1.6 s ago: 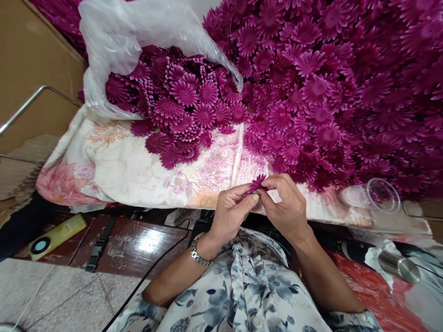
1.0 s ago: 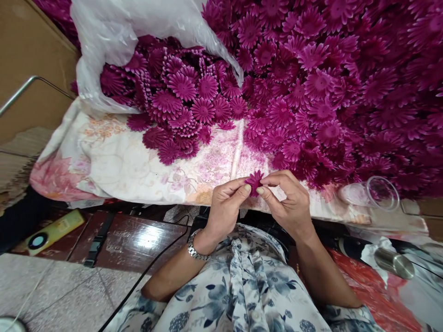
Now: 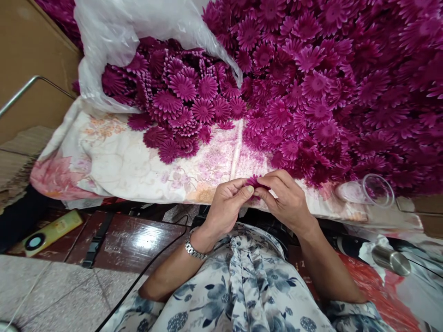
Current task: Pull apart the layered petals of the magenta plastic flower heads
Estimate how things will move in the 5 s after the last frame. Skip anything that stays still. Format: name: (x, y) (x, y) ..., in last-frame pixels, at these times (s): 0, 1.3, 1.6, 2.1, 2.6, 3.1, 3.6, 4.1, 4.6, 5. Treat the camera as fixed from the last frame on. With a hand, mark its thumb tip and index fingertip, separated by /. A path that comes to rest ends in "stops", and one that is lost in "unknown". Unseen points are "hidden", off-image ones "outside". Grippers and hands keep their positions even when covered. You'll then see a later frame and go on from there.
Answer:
stack of magenta flower petal layers: (253, 183) (252, 197) (256, 181) (259, 175) (270, 178) (264, 185) (262, 191) (257, 187) (260, 193) (261, 196)
magenta flower petal layer: hidden (283, 167) (281, 167) (376, 121) hidden hidden hidden hidden hidden hidden
left hand: (260, 187)/(261, 189) (258, 198)/(257, 201) (258, 184)/(257, 186) (259, 177)/(258, 177) (271, 180)/(270, 182) (270, 190)/(268, 191) (264, 189)/(263, 192) (257, 186)/(261, 194) (260, 197)/(262, 197) (259, 196)/(262, 202)
right hand: (258, 189)/(254, 186) (284, 172)/(279, 179) (288, 169)/(285, 168) (374, 136)/(375, 122) (280, 183)/(277, 178) (272, 186)/(268, 188) (271, 187)/(266, 190) (266, 192)/(261, 192) (268, 191)/(264, 192) (267, 190)/(265, 195)

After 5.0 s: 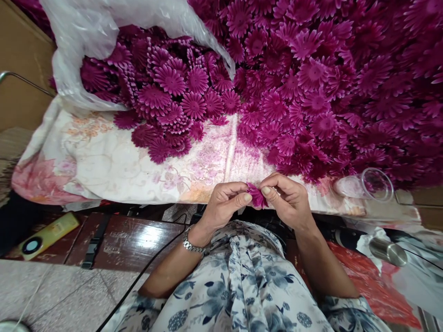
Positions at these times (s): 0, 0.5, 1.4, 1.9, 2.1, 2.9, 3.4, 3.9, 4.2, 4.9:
stack of magenta flower petal layers: (255, 196) (253, 186) (254, 187) (252, 175) (256, 177) (251, 178) (252, 176) (253, 178) (254, 181) (247, 173)
magenta flower petal layer: hidden hidden (275, 182) (367, 117) (356, 116) hidden hidden hidden hidden hidden
left hand: (253, 196)/(257, 201) (254, 189)/(256, 193) (256, 191)/(247, 194) (255, 181)/(243, 182) (257, 181)/(246, 181) (257, 187)/(254, 185) (251, 187)/(259, 185) (254, 186)/(259, 184) (249, 180)/(249, 178) (245, 176)/(244, 184)
right hand: (262, 189)/(260, 194) (262, 196)/(261, 194) (288, 179)/(287, 183) (377, 130)/(370, 126) (368, 127)/(364, 115) (258, 185)/(254, 181) (249, 190)/(254, 186) (263, 182)/(261, 188) (272, 180)/(266, 186) (365, 122)/(369, 114)

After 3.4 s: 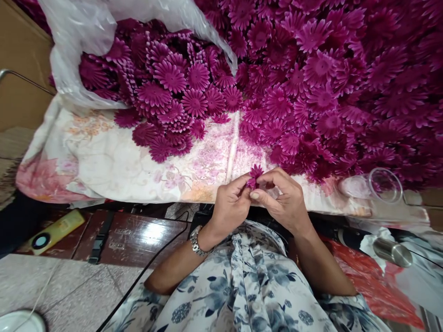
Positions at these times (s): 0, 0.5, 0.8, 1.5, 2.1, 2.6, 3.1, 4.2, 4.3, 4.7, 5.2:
stack of magenta flower petal layers: (255, 176) (255, 178) (256, 182) (249, 173) (259, 180) (258, 182) (254, 186) (255, 182) (254, 183) (257, 183) (258, 186)
magenta flower petal layer: hidden hidden hidden (356, 108) (313, 186) stops
left hand: (253, 187)/(262, 185) (256, 187)/(261, 184) (251, 181)/(252, 178) (248, 177)/(246, 184) (255, 184)/(255, 185) (263, 188)/(259, 186) (259, 185)/(256, 189) (255, 185)/(256, 186) (255, 186)/(256, 186) (258, 189)/(262, 189) (254, 181)/(250, 184)
right hand: (251, 190)/(257, 186) (266, 182)/(263, 189) (275, 181)/(269, 187) (374, 120)/(379, 112) (262, 179)/(264, 183) (266, 179)/(265, 188) (262, 188)/(259, 182) (258, 186)/(257, 187) (258, 187)/(257, 187) (261, 185)/(259, 185) (289, 179)/(286, 181)

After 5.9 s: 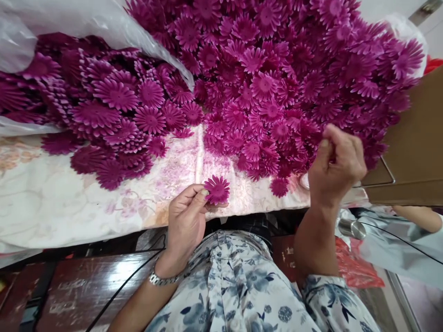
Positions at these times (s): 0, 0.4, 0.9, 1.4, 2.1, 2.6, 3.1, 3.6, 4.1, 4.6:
stack of magenta flower petal layers: (217, 190) (223, 189) (226, 189) (226, 191) (226, 202) (228, 203) (221, 202) (213, 193) (212, 200) (219, 212)
magenta flower petal layer: (280, 186) (281, 179) (321, 111) hidden hidden hidden hidden hidden hidden hidden
magenta flower petal layer: hidden hidden hidden hidden hidden hidden (243, 197) (253, 176) (250, 181) (233, 187)
left hand: (211, 189)/(209, 192) (216, 189)/(215, 192) (223, 190)/(218, 191) (227, 194)/(224, 194) (229, 198)/(223, 209) (222, 200)/(223, 205) (212, 195)/(212, 202) (195, 188)/(193, 193) (214, 184)/(213, 186) (228, 186)/(224, 195)
right hand: (321, 142)/(320, 130) (282, 185)/(277, 184) (324, 119)/(331, 96) (227, 199)/(230, 199) (226, 209)/(231, 206) (238, 200)/(235, 204) (249, 190)/(247, 196) (272, 173)/(269, 177) (263, 173)/(260, 178) (243, 186)/(237, 180)

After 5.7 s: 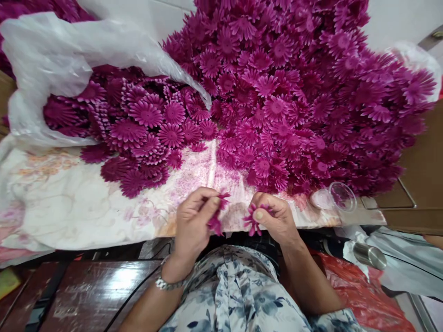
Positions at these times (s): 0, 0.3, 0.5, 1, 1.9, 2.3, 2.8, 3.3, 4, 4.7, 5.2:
stack of magenta flower petal layers: (215, 222) (219, 223) (218, 227) (226, 226) (229, 202) (233, 204) (237, 206) (237, 210) (231, 209) (223, 207) (229, 209)
magenta flower petal layer: (254, 219) (315, 138) hidden hidden hidden hidden hidden hidden hidden hidden hidden
magenta flower petal layer: (222, 200) (228, 195) (228, 199) (304, 135) hidden hidden hidden hidden hidden hidden hidden
magenta flower petal layer: hidden hidden hidden hidden hidden hidden hidden hidden hidden (249, 193) (301, 148)
left hand: (222, 199)/(218, 200) (228, 196)/(221, 198) (229, 199)/(223, 201) (236, 199)/(236, 198) (225, 202)/(227, 187) (227, 206)/(228, 204) (229, 209)/(232, 209) (231, 214)/(234, 209) (227, 210)/(224, 215) (220, 208)/(218, 208) (225, 209)/(225, 209)
right hand: (254, 211)/(260, 218) (318, 144)/(318, 137) (315, 143)/(318, 129) (307, 143)/(302, 137) (229, 206)/(230, 205) (233, 212)/(233, 190) (236, 209)/(243, 198) (241, 207)/(237, 193) (248, 202)/(245, 203) (255, 195)/(256, 192) (297, 161)/(301, 137)

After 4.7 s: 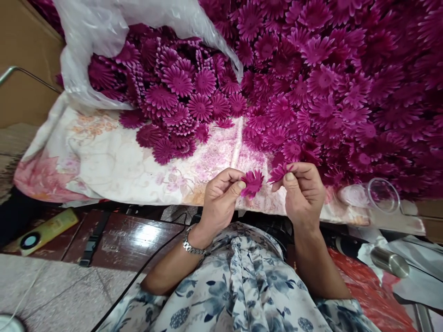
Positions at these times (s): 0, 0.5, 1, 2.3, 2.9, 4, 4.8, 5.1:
stack of magenta flower petal layers: (252, 183) (257, 185) (263, 187) (271, 184) (261, 184) (265, 194) (259, 192) (257, 194)
magenta flower petal layer: (278, 173) (356, 128) hidden hidden hidden hidden hidden hidden
left hand: (249, 183)/(245, 183) (254, 185)/(252, 185) (255, 184)/(254, 189) (258, 185)/(258, 177) (258, 187)/(255, 195) (259, 199)/(257, 206) (264, 200)/(259, 196) (257, 196)/(258, 195)
right hand: (285, 177)/(286, 174) (346, 143)/(360, 114) (266, 188)/(269, 188) (274, 194)/(276, 193) (273, 197)/(264, 190) (278, 193)/(274, 200) (266, 197)/(263, 199) (264, 196)/(261, 198)

